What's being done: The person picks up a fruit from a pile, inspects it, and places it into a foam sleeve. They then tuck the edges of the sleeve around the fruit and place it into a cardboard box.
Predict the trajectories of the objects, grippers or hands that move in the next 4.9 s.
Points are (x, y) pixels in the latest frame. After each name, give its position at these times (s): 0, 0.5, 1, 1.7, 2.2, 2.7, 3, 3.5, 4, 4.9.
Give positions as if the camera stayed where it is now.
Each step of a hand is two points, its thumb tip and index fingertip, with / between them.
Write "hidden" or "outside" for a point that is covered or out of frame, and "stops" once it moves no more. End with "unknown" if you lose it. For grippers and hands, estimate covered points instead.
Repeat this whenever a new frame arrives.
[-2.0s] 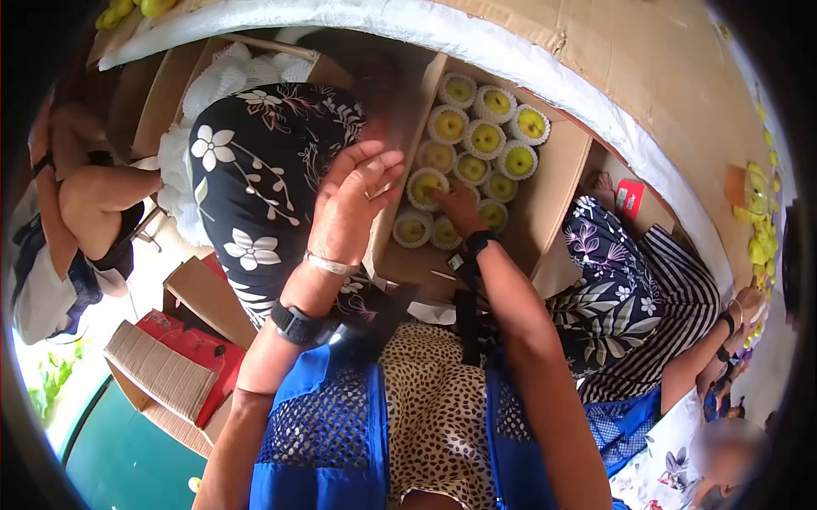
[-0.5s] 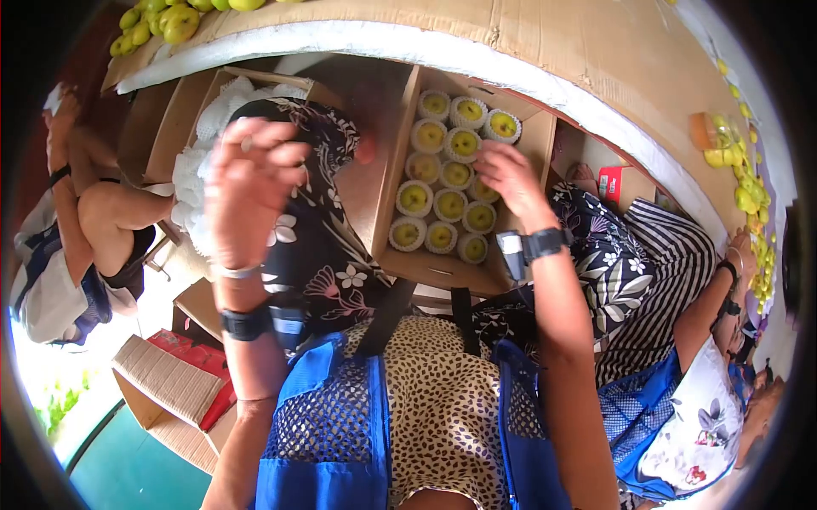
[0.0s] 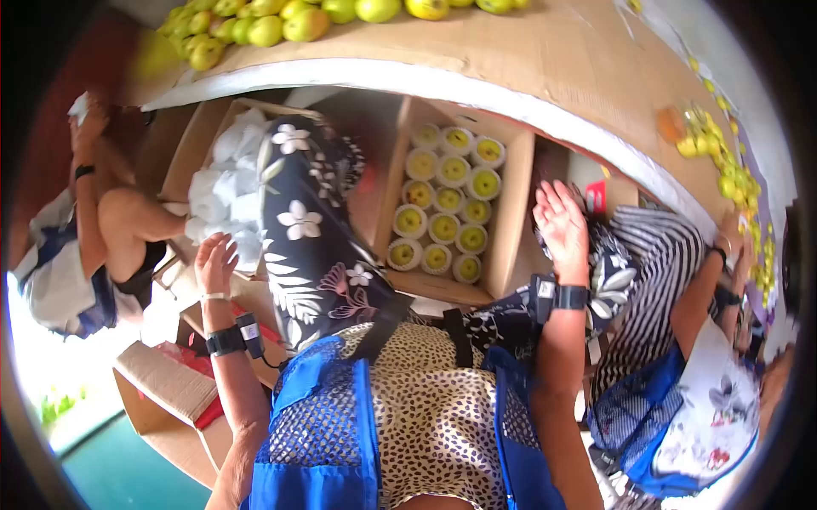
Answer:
white foam net sleeve: hidden hidden hidden (220, 196) (425, 220) (449, 210) (437, 219) (417, 221) (424, 223) (449, 203)
left hand: (222, 241)/(222, 233) (204, 263)/(206, 258) (245, 223)/(239, 196) (223, 198)/(221, 201) (418, 185)/(425, 197) (445, 213)/(437, 172) (429, 209)/(433, 195) (405, 195)/(415, 190) (411, 205)/(414, 195) (433, 213)/(414, 191)
right hand: (568, 197)/(556, 184) (552, 194)/(542, 182) (551, 195)/(540, 184) (547, 194)/(541, 184) (438, 220)/(433, 205) (453, 209)/(449, 206) (445, 210)/(440, 207) (452, 208)/(452, 202) (427, 234)/(436, 215) (462, 208)/(476, 198)

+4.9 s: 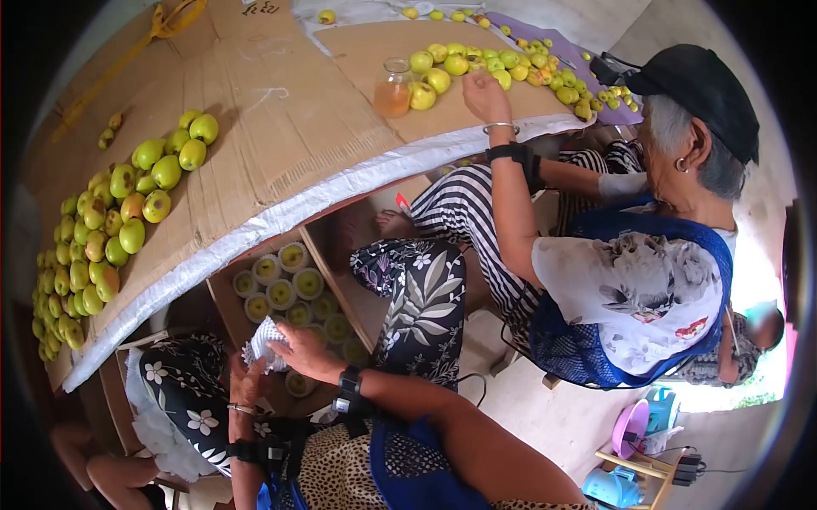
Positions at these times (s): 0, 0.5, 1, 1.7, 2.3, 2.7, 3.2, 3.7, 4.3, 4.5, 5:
white foam net sleeve: (266, 344) (263, 344) (258, 353) (265, 341) (270, 321) (269, 348) (278, 354) (286, 368) (263, 352) (243, 358) (199, 362)
left hand: (262, 360)/(246, 349) (251, 365)/(249, 349) (237, 350)/(228, 339) (253, 362)/(250, 345) (243, 369)/(230, 348) (280, 370)/(257, 337) (288, 379)/(287, 369) (301, 392)/(294, 385) (268, 369)/(266, 355) (271, 369)/(266, 353) (197, 364)/(194, 351)
right hand: (270, 344)/(276, 327) (273, 337)/(275, 323) (269, 350)/(266, 350) (277, 333)/(269, 334) (283, 317)/(287, 310) (279, 351)/(278, 340) (271, 343)/(271, 341) (265, 339)/(262, 335) (256, 297)/(249, 297) (201, 318)/(198, 318) (112, 254)/(117, 212)

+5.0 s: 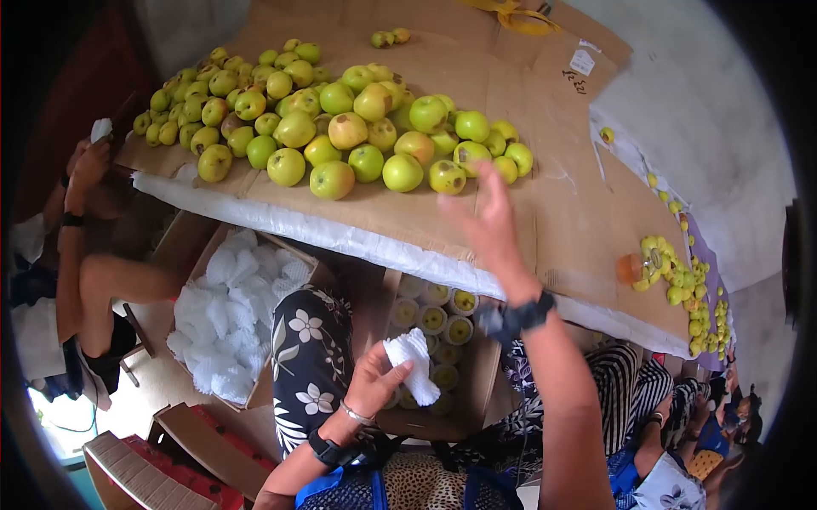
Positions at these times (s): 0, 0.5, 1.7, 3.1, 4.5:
green apple: (472, 126) (432, 114) (544, 240) (510, 365) (485, 365)
white foam net sleeve: (412, 363) (408, 364) (426, 371) (434, 370) (426, 362)
left hand: (411, 364)/(412, 349) (409, 365)/(409, 354) (430, 375)/(427, 365) (421, 368)/(426, 367) (423, 362)/(422, 359)
right hand: (441, 201)/(469, 166) (417, 123)/(448, 102) (547, 275)/(566, 224) (544, 375)/(517, 363) (495, 382)/(500, 356)

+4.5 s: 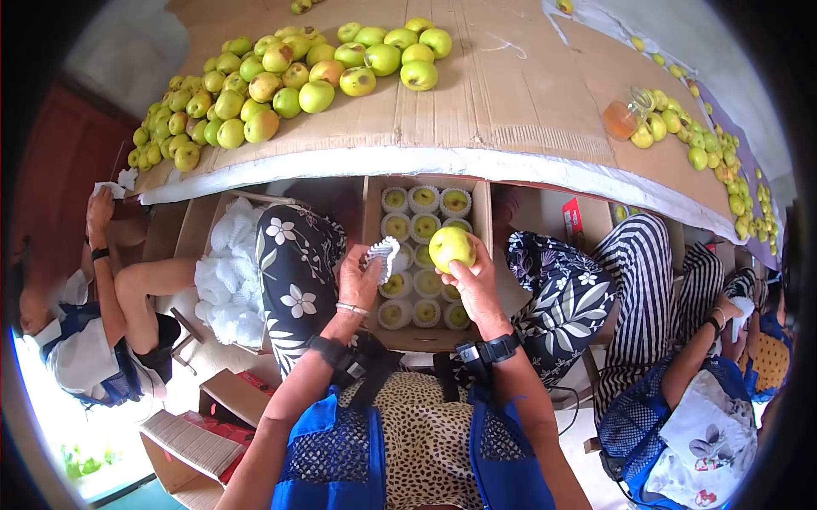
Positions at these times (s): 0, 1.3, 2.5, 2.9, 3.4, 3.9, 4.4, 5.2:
green apple: (452, 250) (409, 272) (428, 265) (432, 259) (408, 264) (403, 266) (392, 260) (400, 265)
white foam net sleeve: (384, 256) (398, 255) (410, 248) (421, 255) (405, 257) (403, 253) (394, 250) (401, 254)
left hand: (381, 257)/(379, 254) (390, 264)/(384, 257) (405, 273)/(402, 265) (417, 289)/(406, 270) (410, 276)/(399, 246) (404, 275)/(397, 252) (392, 265)/(379, 242) (406, 277)/(385, 248)
right hand: (450, 261)/(458, 234) (415, 281)/(413, 259) (411, 282)/(439, 246) (416, 277)/(444, 239) (415, 281)/(425, 246) (429, 268)/(431, 256) (414, 278)/(413, 271) (407, 282)/(421, 252)

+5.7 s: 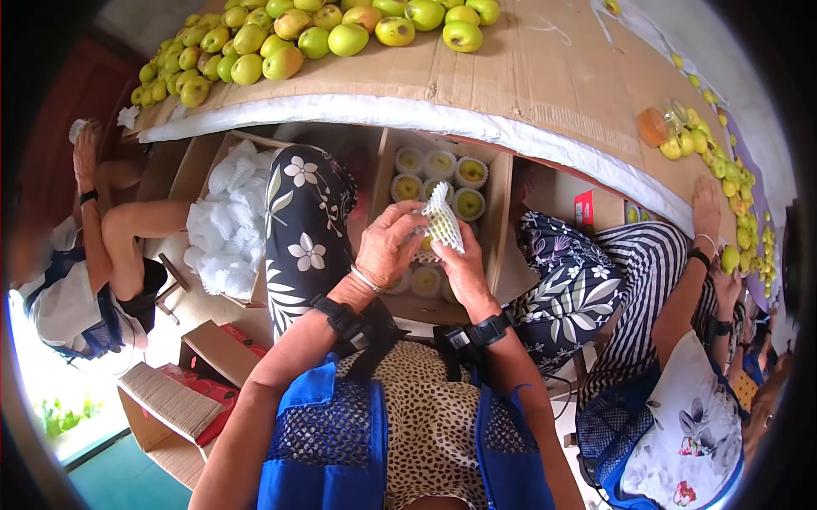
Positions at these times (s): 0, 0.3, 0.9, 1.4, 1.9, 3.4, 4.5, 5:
green apple: (439, 229) (439, 228) (440, 231) (420, 247) (399, 229) (400, 230) (411, 230) (424, 241)
white foam net sleeve: (440, 221) (436, 222) (438, 224) (425, 249) (398, 230) (400, 228) (420, 226) (429, 242)
left hand: (418, 237)/(424, 219) (419, 237)/(427, 228) (438, 260)/(438, 247) (405, 214)/(417, 211) (374, 207)/(401, 200) (375, 203)/(411, 202) (383, 205)/(406, 205) (407, 218)/(418, 221)
right hand: (437, 242)/(445, 220) (436, 242)/(445, 221) (440, 242)/(444, 221) (424, 254)/(425, 231) (428, 274)/(444, 218) (415, 256)/(423, 246) (464, 228)/(470, 212) (434, 254)/(442, 222)

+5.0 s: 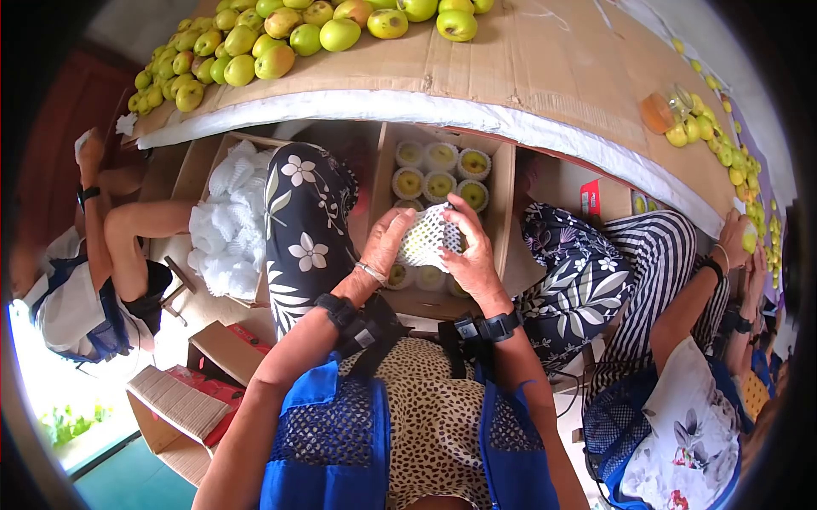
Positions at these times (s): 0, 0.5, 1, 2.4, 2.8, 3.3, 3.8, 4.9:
green apple: (424, 237) (427, 249) (430, 252) (406, 222) (431, 226) (425, 227) (432, 235) (416, 215)
white foam net sleeve: (429, 237) (424, 249) (428, 254) (404, 227) (431, 228) (426, 228) (432, 235) (418, 216)
left hand: (407, 214)/(418, 216) (415, 221)/(418, 231) (414, 226)/(430, 225) (376, 206)/(401, 196) (389, 199)/(414, 203) (426, 238)/(412, 203) (430, 247)/(417, 201) (417, 221)/(418, 206)
right hand: (434, 250)/(442, 217) (419, 256)/(430, 223) (447, 234)/(442, 227) (409, 267)/(450, 203) (416, 251)/(454, 194) (446, 219)/(442, 203) (464, 219)/(444, 211) (439, 227)/(431, 218)

